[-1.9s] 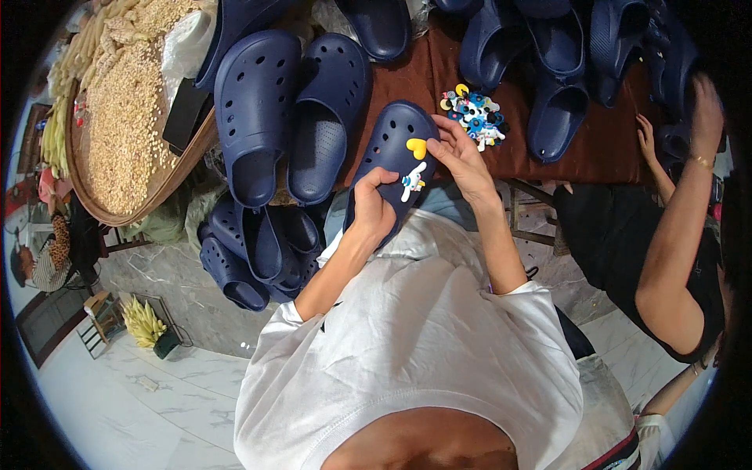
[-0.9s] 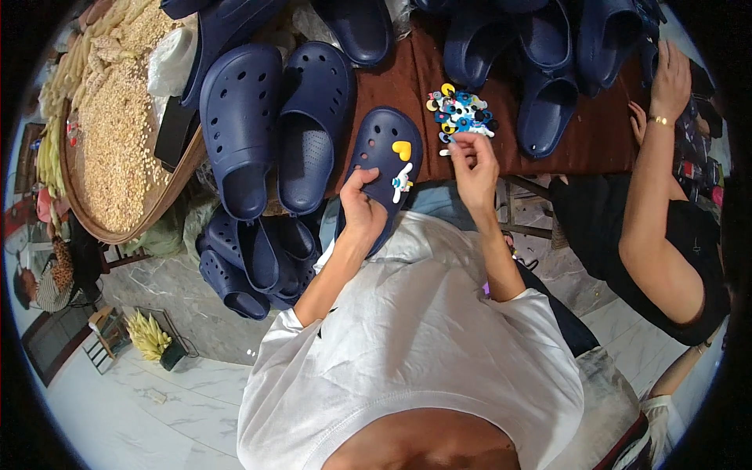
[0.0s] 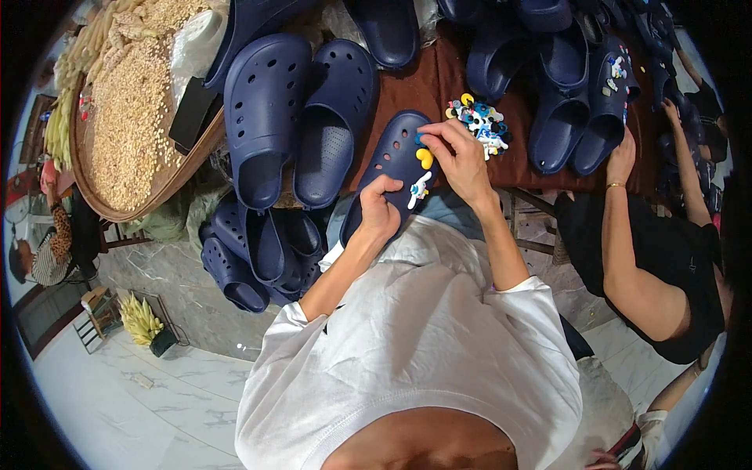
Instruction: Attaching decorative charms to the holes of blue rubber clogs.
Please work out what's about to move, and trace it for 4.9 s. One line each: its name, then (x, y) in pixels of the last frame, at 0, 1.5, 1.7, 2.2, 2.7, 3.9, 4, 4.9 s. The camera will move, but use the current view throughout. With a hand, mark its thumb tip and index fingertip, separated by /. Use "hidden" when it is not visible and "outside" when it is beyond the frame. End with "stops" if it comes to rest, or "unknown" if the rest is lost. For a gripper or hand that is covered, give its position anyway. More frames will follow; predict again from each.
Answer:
navy rubber clog with heart and flower charms: (392, 170) (379, 187) (384, 184) (393, 180) (392, 181) (375, 192) (375, 192) (392, 189)
yellow heart charm: (424, 157) (424, 180) (422, 176) (423, 170) (423, 166) (427, 183) (425, 185) (435, 181)
blue flower charm: (421, 139) (426, 162) (425, 158) (424, 150) (423, 145) hidden hidden hidden
left hand: (395, 181)/(403, 159) (404, 199)/(405, 183) (397, 186)/(406, 165) (394, 177)/(399, 164) (377, 166)/(397, 157) (393, 189)/(407, 174) (391, 193)/(406, 174) (401, 187)/(412, 169)
right hand: (429, 137)/(427, 131) (427, 159)/(425, 130) (421, 155)/(422, 129) (472, 131)/(475, 117) (468, 122)/(474, 114) (416, 155)/(416, 146) (414, 156)/(417, 148) (429, 145)/(430, 130)

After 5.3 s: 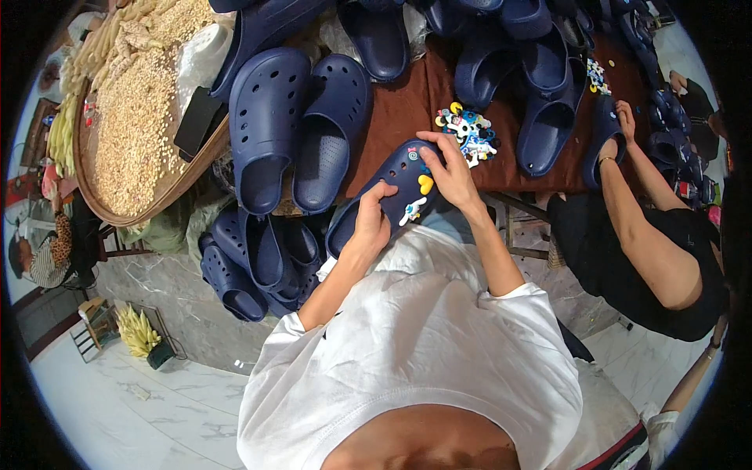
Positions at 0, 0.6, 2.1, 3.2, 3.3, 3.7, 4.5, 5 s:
navy rubber clog with heart and flower charms: (388, 193) (392, 191) (377, 195) stops
right hand: (425, 150)/(424, 137) (451, 122)/(456, 103) (410, 171)/(411, 160) (403, 179)/(407, 164) (403, 179)/(408, 163) (409, 176)/(409, 160) (409, 173)/(410, 166) (413, 163)/(407, 154)

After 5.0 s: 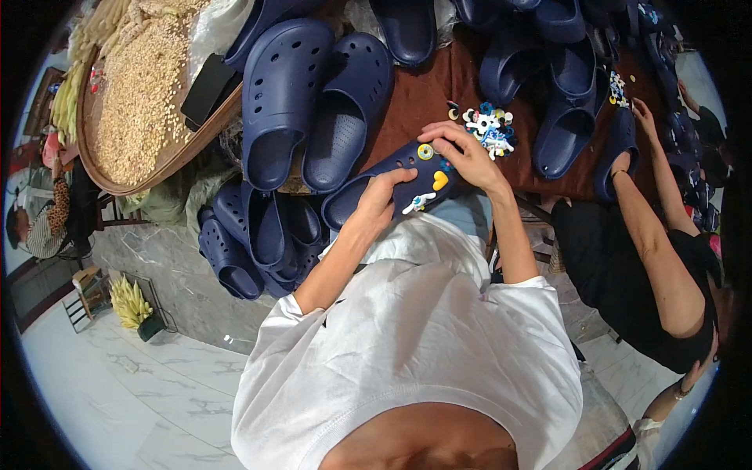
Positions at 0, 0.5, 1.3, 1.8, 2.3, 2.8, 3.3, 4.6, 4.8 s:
navy rubber clog with heart and flower charms: (390, 183) (389, 185) (394, 179) (400, 179) (401, 174) (399, 173) (397, 170) stops
pale yellow disc charm: (454, 113) (454, 113) (454, 113) (453, 113) (459, 131) (425, 174) (419, 176) (414, 161) (413, 162)
left hand: (414, 173)/(417, 166) (411, 176)/(417, 166) (397, 162)/(407, 158) (394, 162)/(403, 161) (391, 163)/(403, 162) (414, 181)/(414, 171) (415, 177)/(414, 167) (404, 161)/(403, 158) (390, 164)/(399, 161)
right hand: (430, 151)/(424, 142) (423, 162)/(422, 148) (432, 145)/(425, 133) (452, 121)/(460, 112) (461, 130)/(462, 127) (429, 174)/(432, 171) (428, 177)/(429, 174) (462, 104)/(462, 93) (450, 106)/(453, 92)

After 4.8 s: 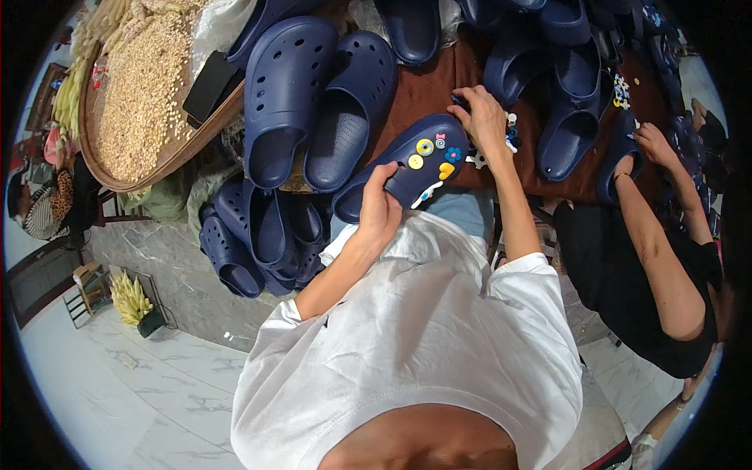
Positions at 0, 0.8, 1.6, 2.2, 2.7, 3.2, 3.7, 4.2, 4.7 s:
navy rubber clog with heart and flower charms: (404, 167) (394, 172) (400, 171) (408, 167) (415, 148) (435, 122) (506, 60) (494, 65) (473, 34)
yellow heart charm: (447, 170) hidden hidden (452, 168) (439, 137) (455, 100) (538, 16) (515, 11) outside
blue flower charm: (454, 155) hidden hidden (459, 151) (437, 117) (446, 76) outside outside outside
small pink bow lollipop charm: (441, 141) hidden hidden (446, 135) (415, 109) (421, 70) outside outside outside
yellow ring-patterned round charm: (424, 147) (431, 140) (433, 152) (430, 142) (405, 119) (412, 86) outside (469, 1) outside
pale yellow disc charm: (416, 162) hidden (427, 164) (422, 155) (402, 135) (410, 104) (495, 9) (471, 12) outside
small blue and pink charm: (456, 100) (408, 167) (407, 164) (397, 151) (389, 140) (397, 114) (482, 15) (461, 22) outside
left hand: (393, 163)/(402, 160) (396, 168)/(408, 162) (413, 166)/(418, 163) (401, 152)/(411, 154) (381, 145)/(391, 137) (387, 121)/(418, 112) outside outside outside
right hand: (454, 106)/(457, 92) (410, 162)/(412, 155) (440, 158)/(435, 150) (469, 157)/(472, 142) (441, 177)/(460, 153) (409, 209)/(431, 177) (487, 137)/(504, 102) (485, 140)/(496, 110) (476, 102)/(483, 86)

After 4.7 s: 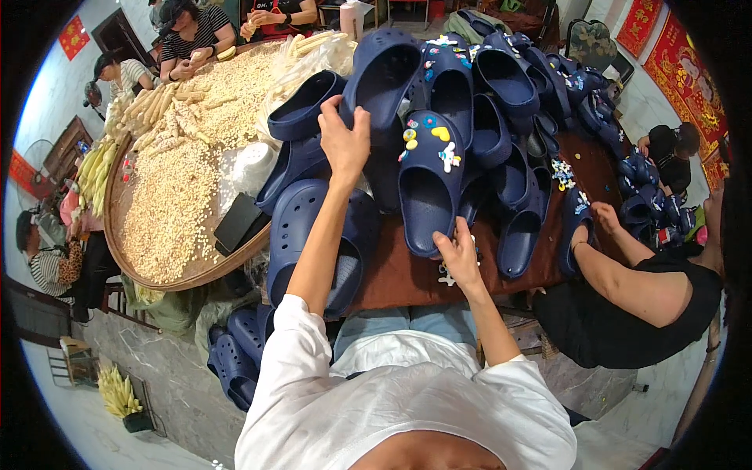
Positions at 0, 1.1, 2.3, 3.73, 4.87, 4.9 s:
navy rubber clog with heart and flower charms: (430, 182) (405, 90) hidden hidden hidden hidden
navy rubber clog with Alice charm: (382, 78) (369, 214) (400, 277) stops
white long-eared character charm: hidden hidden (471, 266) (426, 269) stops
left hand: (363, 108)/(343, 99) (333, 292)/(313, 268) (370, 329)/(362, 308) (419, 295)/(413, 281) stops
right hand: (438, 233)/(443, 219) (416, 131)/(411, 133) (471, 270)/(474, 263) (430, 271)/(432, 265) (423, 269)/(428, 265) (424, 269)/(428, 264)

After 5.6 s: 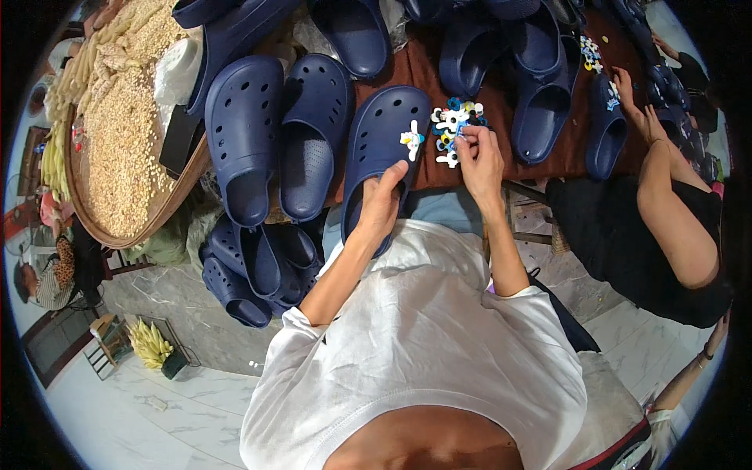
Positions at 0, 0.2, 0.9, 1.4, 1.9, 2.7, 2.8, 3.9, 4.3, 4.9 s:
navy rubber clog with Alice charm: (383, 162) (383, 163) (377, 177) (370, 187) (370, 194) (371, 202) (370, 203) (378, 197) (375, 198) (376, 203)
white long-eared character charm: (412, 140) (412, 139) (413, 173) (417, 182) (416, 191) (407, 202) (405, 204) (414, 211) (419, 212) (426, 219)
blue Alice banner charm: (463, 132) (461, 136) (451, 138) (408, 146) (406, 156) (403, 163) (404, 165) (414, 179) (418, 181) hidden
white and yellow cartoon charm: hidden hidden hidden hidden hidden hidden hidden (446, 122) (434, 140) (394, 195)
left hand: (399, 164)/(396, 146) (379, 155)/(393, 140) (377, 184)/(377, 165) (383, 189)/(381, 170) (382, 195)/(382, 177) (368, 202)/(371, 186) (363, 202)/(369, 186) (365, 208)/(369, 192) (376, 208)/(379, 191) (384, 191)/(397, 189)
right hand: (457, 140)/(465, 131) (453, 141)/(466, 133) (454, 145)/(457, 130) (420, 146)/(418, 128) (425, 149)/(425, 129) (413, 164)/(414, 137) (416, 164)/(416, 141) (451, 130)/(454, 118) (446, 132)/(442, 130) (395, 188)/(396, 177)

